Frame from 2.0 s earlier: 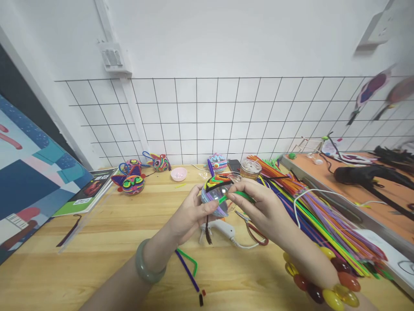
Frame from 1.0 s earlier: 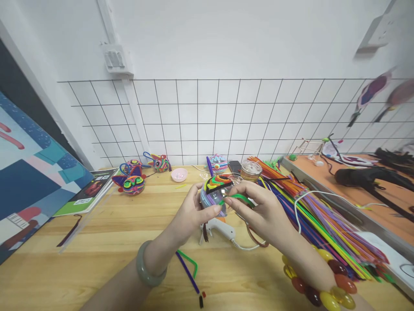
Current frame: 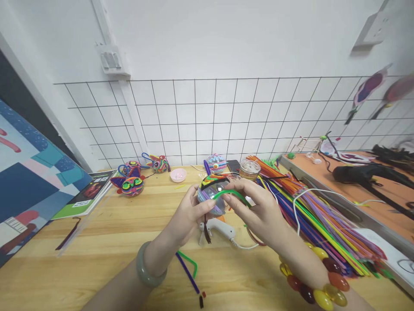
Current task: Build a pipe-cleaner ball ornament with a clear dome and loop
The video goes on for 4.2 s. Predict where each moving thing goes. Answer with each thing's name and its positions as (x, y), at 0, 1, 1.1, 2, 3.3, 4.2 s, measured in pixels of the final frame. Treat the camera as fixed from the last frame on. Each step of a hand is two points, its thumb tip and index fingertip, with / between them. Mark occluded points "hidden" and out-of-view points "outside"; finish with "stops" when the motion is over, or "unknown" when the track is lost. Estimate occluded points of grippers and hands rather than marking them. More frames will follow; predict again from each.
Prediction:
clear ball partly covered with colorful pipe cleaners: (214, 194) (212, 192) (212, 192) (214, 192) (222, 190) (220, 192)
long green pipe cleaner: (241, 197) (220, 194) (220, 194) (239, 201) (246, 194) (242, 195)
left hand: (216, 200)/(213, 187) (215, 197)/(211, 185) (215, 198)/(211, 184) (221, 209)/(208, 183) (133, 184)/(129, 180) (130, 194)/(127, 176)
right hand: (227, 196)/(225, 194) (229, 196)/(226, 198) (228, 196)/(226, 198) (218, 201)/(222, 172) (227, 190)/(229, 170) (224, 193)/(224, 173)

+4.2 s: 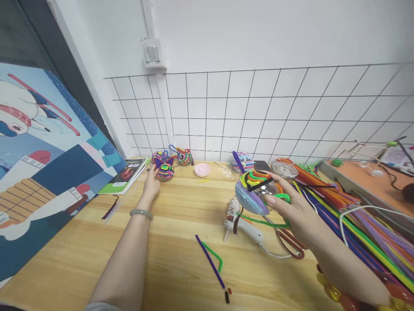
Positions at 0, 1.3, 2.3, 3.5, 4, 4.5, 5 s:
clear ball partly covered with colorful pipe cleaners: (256, 192) (256, 192) (257, 193) (242, 186) (227, 176) (223, 174) (217, 170)
long green pipe cleaner: (285, 199) (313, 200) (323, 201) (287, 193) (283, 185) (260, 210) (246, 202)
left hand: (158, 181)/(157, 164) (237, 188)/(231, 165) (267, 216)/(253, 175) (251, 199)/(241, 169) (236, 183)/(226, 162) (228, 175)/(219, 159) (219, 170)/(211, 155)
right hand: (263, 193)/(261, 172) (263, 195)/(261, 172) (262, 200)/(257, 176) (268, 193)/(263, 172) (273, 187)/(269, 193) (259, 204)/(255, 200) (246, 228)/(243, 218)

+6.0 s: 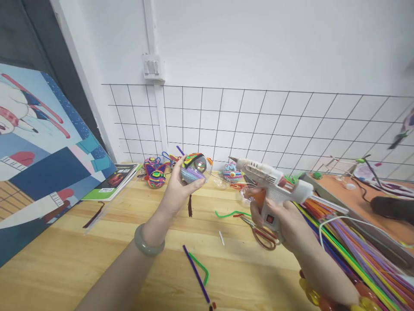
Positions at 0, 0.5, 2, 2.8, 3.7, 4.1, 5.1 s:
clear ball partly covered with colorful pipe cleaners: (195, 168) (195, 169) (199, 172) (201, 172) (200, 173) (200, 172) (176, 161)
white hot glue gun: (269, 185) (254, 200) hidden hidden hidden hidden (213, 236)
left hand: (204, 179)/(192, 156) (208, 181)/(191, 156) (212, 184)/(196, 156) (212, 184)/(197, 157) (211, 183)/(197, 157) (212, 184)/(197, 157) (189, 167)/(170, 147)
right hand: (264, 196)/(250, 194) (248, 218)/(244, 225) (247, 214)/(251, 229) (247, 215)/(243, 223) (247, 215)/(243, 222) (249, 214)/(248, 224) unknown

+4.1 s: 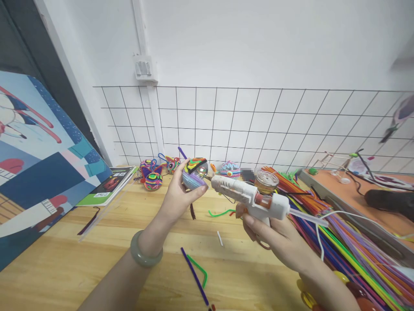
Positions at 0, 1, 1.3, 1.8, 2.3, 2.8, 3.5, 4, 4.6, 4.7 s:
clear ball partly covered with colorful pipe cleaners: (195, 174) (171, 163) (184, 169) (198, 177) (205, 179) (221, 191) (230, 198) stops
long green pipe cleaner: (230, 211) (230, 211) (230, 211) (248, 218) (236, 194) (245, 205) (255, 211) (250, 212) (255, 207) (256, 206)
white hot glue gun: (252, 199) (210, 237) (204, 243) (214, 246) stops
left hand: (207, 185)/(192, 159) (184, 169)/(164, 149) (197, 177)/(179, 156) (210, 187)/(194, 162) (215, 191)/(199, 165) (234, 209)/(220, 177) (243, 219)/(226, 181) stops

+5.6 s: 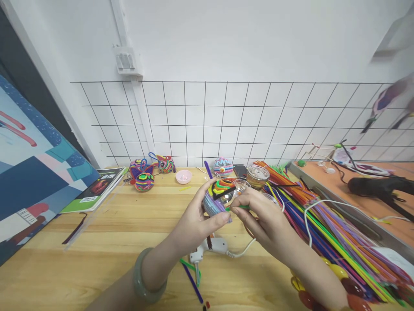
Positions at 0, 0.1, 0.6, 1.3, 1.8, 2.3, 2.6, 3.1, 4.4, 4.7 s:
long green pipe cleaner: (244, 207) (244, 207) (243, 209) (242, 209) (245, 205) (251, 209) (252, 209) (252, 209) (235, 204) (247, 199)
left hand: (229, 213)/(219, 179) (228, 211)/(219, 179) (228, 211)/(220, 182) (226, 209)/(219, 182) (222, 207)/(214, 178) (223, 206)/(215, 179) (224, 205)/(214, 176) (223, 206)/(213, 176) (224, 207)/(214, 181) (217, 199)/(210, 178)
right hand: (236, 209)/(233, 213) (235, 209)/(234, 213) (234, 210)/(232, 215) (233, 210)/(229, 213) (235, 208)/(231, 202) (236, 207)/(230, 205) (236, 207)/(230, 206) (236, 206)/(232, 203) (242, 198)/(240, 206) (256, 186)/(251, 197)

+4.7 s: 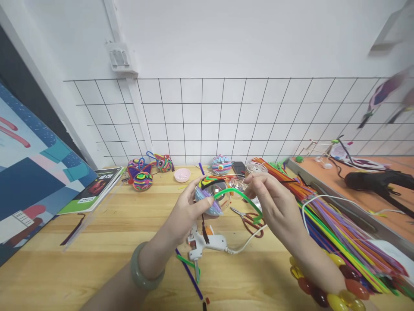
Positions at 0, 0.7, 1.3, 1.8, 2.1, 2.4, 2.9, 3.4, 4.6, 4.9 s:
long green pipe cleaner: (245, 196) (224, 199) (225, 198) (225, 197) (225, 198) (241, 230) (241, 232) (241, 232) (236, 234) (234, 233)
right hand: (254, 183)/(249, 194) (235, 200)/(227, 197) (234, 201)/(229, 197) (233, 201)/(228, 197) (233, 200)/(228, 197) (234, 200)/(231, 199) (234, 202)/(230, 200) (235, 202)/(231, 201) (235, 204)/(229, 199) (234, 206)/(226, 197)

